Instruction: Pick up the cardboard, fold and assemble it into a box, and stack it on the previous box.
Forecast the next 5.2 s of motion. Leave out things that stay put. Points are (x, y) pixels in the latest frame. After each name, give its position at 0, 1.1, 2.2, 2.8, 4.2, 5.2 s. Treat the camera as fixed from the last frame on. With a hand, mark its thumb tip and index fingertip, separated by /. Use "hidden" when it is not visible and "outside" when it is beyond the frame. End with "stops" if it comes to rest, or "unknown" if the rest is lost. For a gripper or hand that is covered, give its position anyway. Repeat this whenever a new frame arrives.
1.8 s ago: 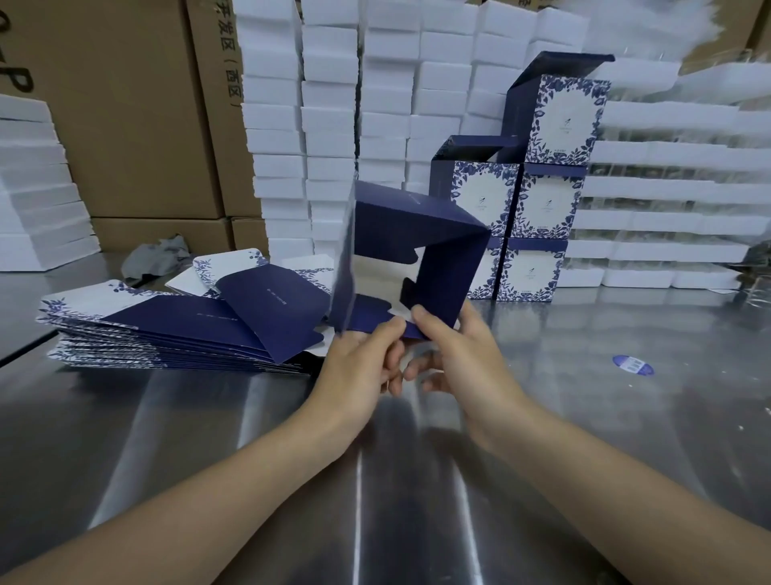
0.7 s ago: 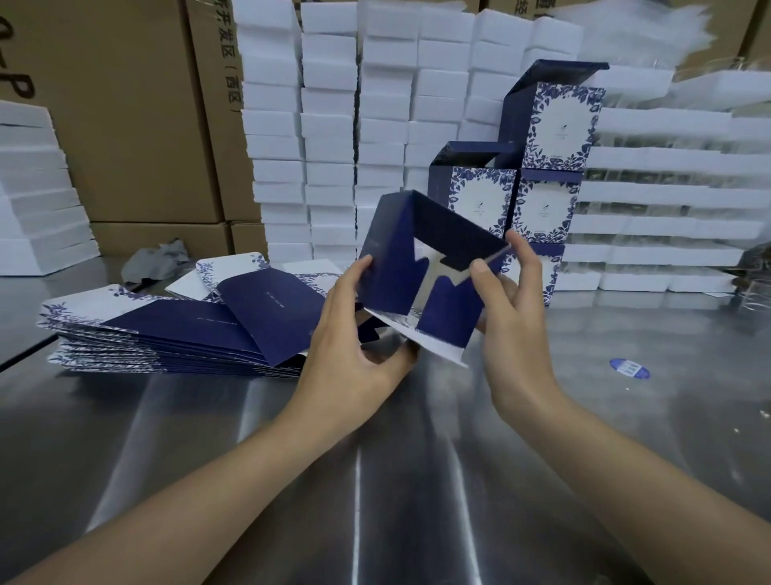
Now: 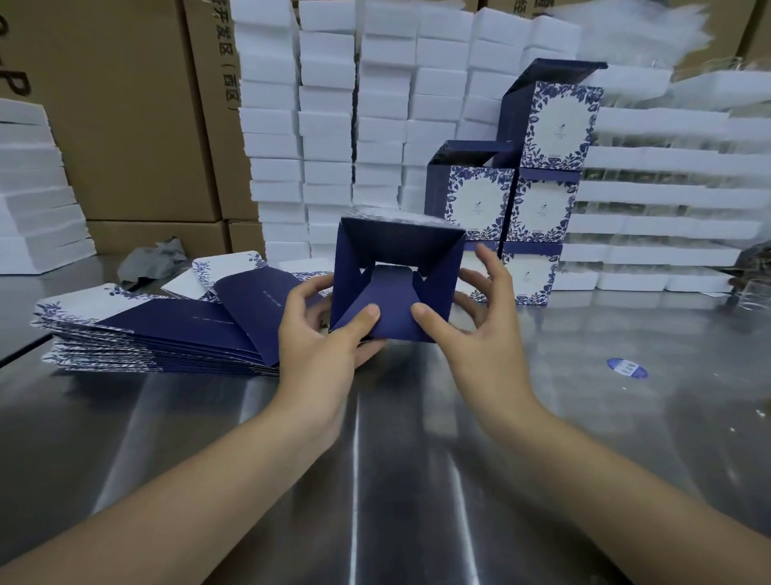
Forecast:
navy and white floral cardboard box: (396, 275) (447, 247) (405, 247) (407, 253) (405, 270) (412, 294)
left hand: (372, 307)/(335, 277) (402, 315)/(400, 352) (392, 310)/(387, 340) (382, 306)/(381, 333) (385, 301)/(352, 261) (383, 290)/(366, 287)
right hand: (418, 305)/(473, 247) (405, 328)/(425, 358) (411, 315)/(419, 342) (428, 313)/(427, 335) (445, 296)/(427, 284) (429, 288)/(437, 289)

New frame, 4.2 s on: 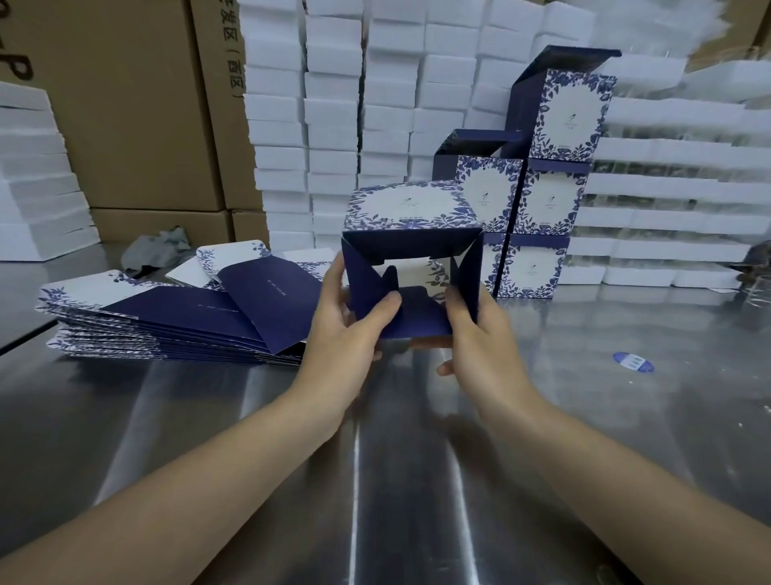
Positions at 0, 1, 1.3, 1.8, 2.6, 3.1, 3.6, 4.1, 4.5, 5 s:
navy and white floral cardboard box: (412, 259) (419, 284) (407, 290) (393, 283) (412, 283) (413, 292) (410, 292) (419, 292) (398, 274) (404, 279)
left hand: (392, 290)/(358, 250) (390, 279)/(372, 276) (393, 280)/(375, 291) (368, 289)/(377, 287) (384, 296)/(356, 266) (369, 284)/(360, 272) (383, 316)/(360, 263) (400, 321)/(366, 260) (387, 307)/(381, 274) (393, 300)/(354, 256)
right hand: (452, 286)/(434, 274) (437, 277)/(443, 280) (430, 304)/(443, 290) (426, 285)/(436, 264) (416, 307)/(419, 302) (439, 296)/(424, 302) (429, 327)/(429, 327) (417, 325)/(414, 311) (411, 311)/(423, 271) (417, 313)/(431, 277)

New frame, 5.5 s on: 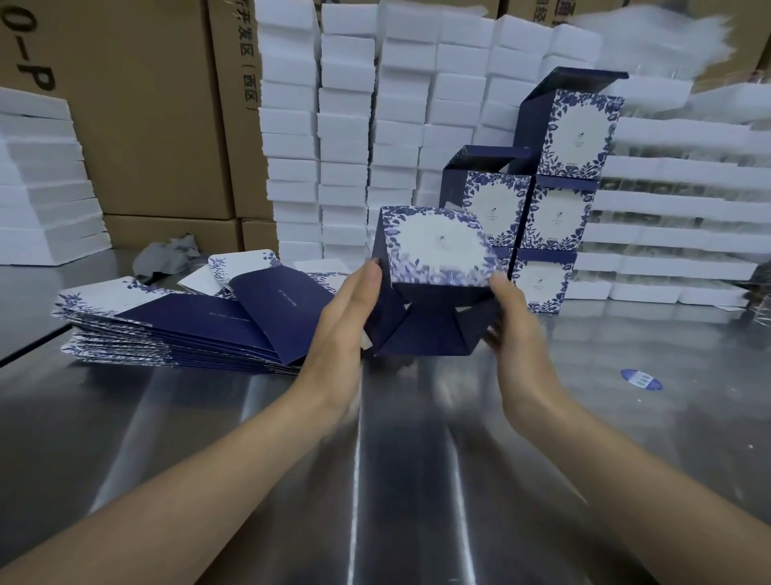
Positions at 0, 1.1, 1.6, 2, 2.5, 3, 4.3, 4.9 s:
navy and white floral cardboard box: (434, 281) (423, 241) (422, 283) (490, 322) (461, 314) (482, 298) (426, 262) (483, 271)
left hand: (375, 266)/(399, 259) (361, 263)/(396, 278) (392, 291)/(401, 259) (503, 371)/(521, 326) (407, 349)/(479, 296) (436, 315)/(434, 254) (377, 291)/(387, 311) (411, 307)/(428, 365)
right hand: (484, 281)/(452, 277) (460, 279)/(459, 297) (471, 348)/(424, 317) unknown

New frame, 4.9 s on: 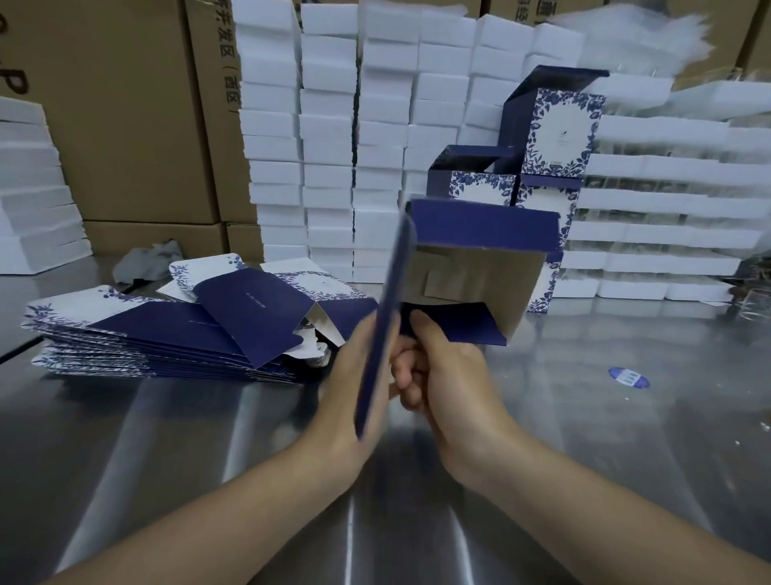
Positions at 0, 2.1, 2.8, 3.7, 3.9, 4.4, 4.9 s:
navy and white floral cardboard box: (464, 273) (402, 296) (433, 273) (412, 282) (409, 281) (395, 275) (412, 274)
left hand: (392, 311)/(410, 370) (357, 328)/(364, 347) (383, 328)/(422, 359) (370, 331)/(413, 335) (366, 325)/(414, 329) (383, 328)/(423, 331) (393, 320)/(415, 374)
right hand: (411, 316)/(397, 361) (446, 303)/(475, 310) (411, 321)/(424, 374) (424, 319)/(433, 365) (436, 324)/(447, 365) (435, 320)/(449, 369) (402, 324)/(409, 377)

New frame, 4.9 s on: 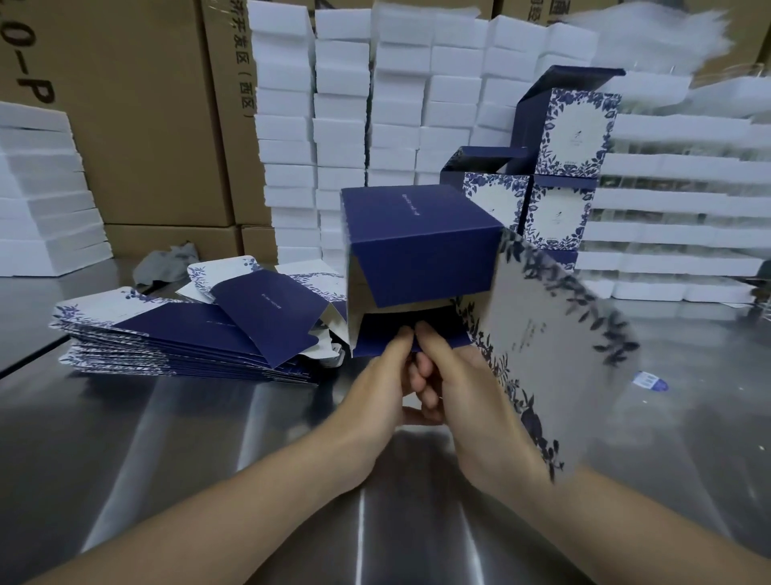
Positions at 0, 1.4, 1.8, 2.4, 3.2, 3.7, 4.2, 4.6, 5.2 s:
navy and white floral cardboard box: (428, 275) (411, 267) (399, 267) (423, 250) (429, 302) (430, 323) (430, 323) (425, 341) (421, 342)
left hand: (409, 321)/(431, 374) (389, 284)/(401, 288) (363, 237)/(373, 232) (353, 234)/(355, 194) (372, 270)/(393, 256) (380, 292)/(385, 280) (419, 334)/(411, 265) (413, 324)/(412, 289) (420, 315)/(424, 300)
right hand: (417, 324)/(425, 377) (448, 294)/(444, 240) (449, 305)/(479, 203) (438, 305)/(456, 291) (470, 290)/(463, 293) (485, 295)/(465, 297) (447, 318)/(458, 265) (446, 315)/(444, 292) (438, 315)/(433, 309)

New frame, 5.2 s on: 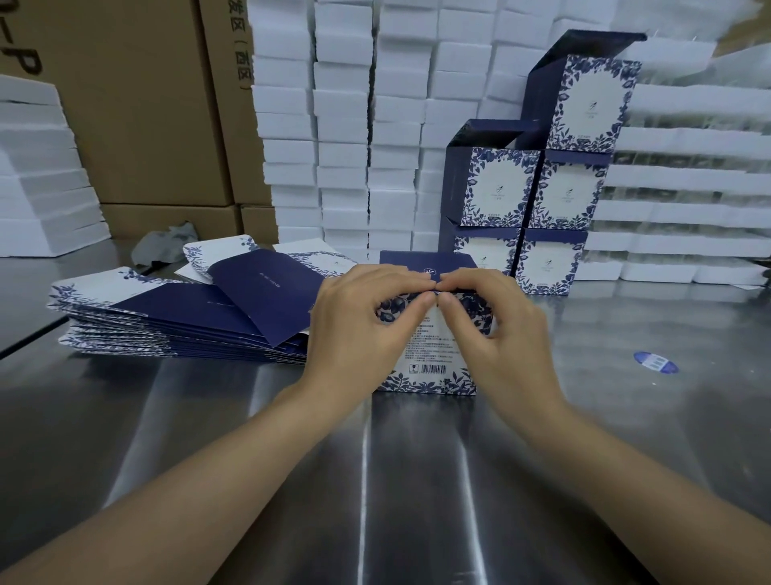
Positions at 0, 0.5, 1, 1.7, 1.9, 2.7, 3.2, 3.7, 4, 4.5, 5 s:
navy and white floral cardboard box: (428, 323) (426, 326) (426, 325) (425, 324) (424, 323) (423, 316) (443, 300) (435, 310) stops
left hand: (427, 295)/(430, 280) (426, 296)/(429, 284) (417, 295)/(422, 283) (402, 294)/(413, 283) (394, 296)/(399, 284) (378, 289)/(382, 276) (403, 302)/(399, 254) (408, 320)/(413, 275) (411, 317)/(418, 260) (431, 305)/(426, 290) (423, 304)/(421, 299)
right hand: (446, 296)/(440, 289) (444, 295)/(440, 290) (452, 295)/(449, 288) (460, 293)/(452, 287) (461, 296)/(459, 288) (474, 290)/(472, 287) (495, 284)/(514, 207) (461, 306)/(464, 265) (459, 308)/(467, 262) (448, 308)/(450, 284) (454, 313)/(454, 301)

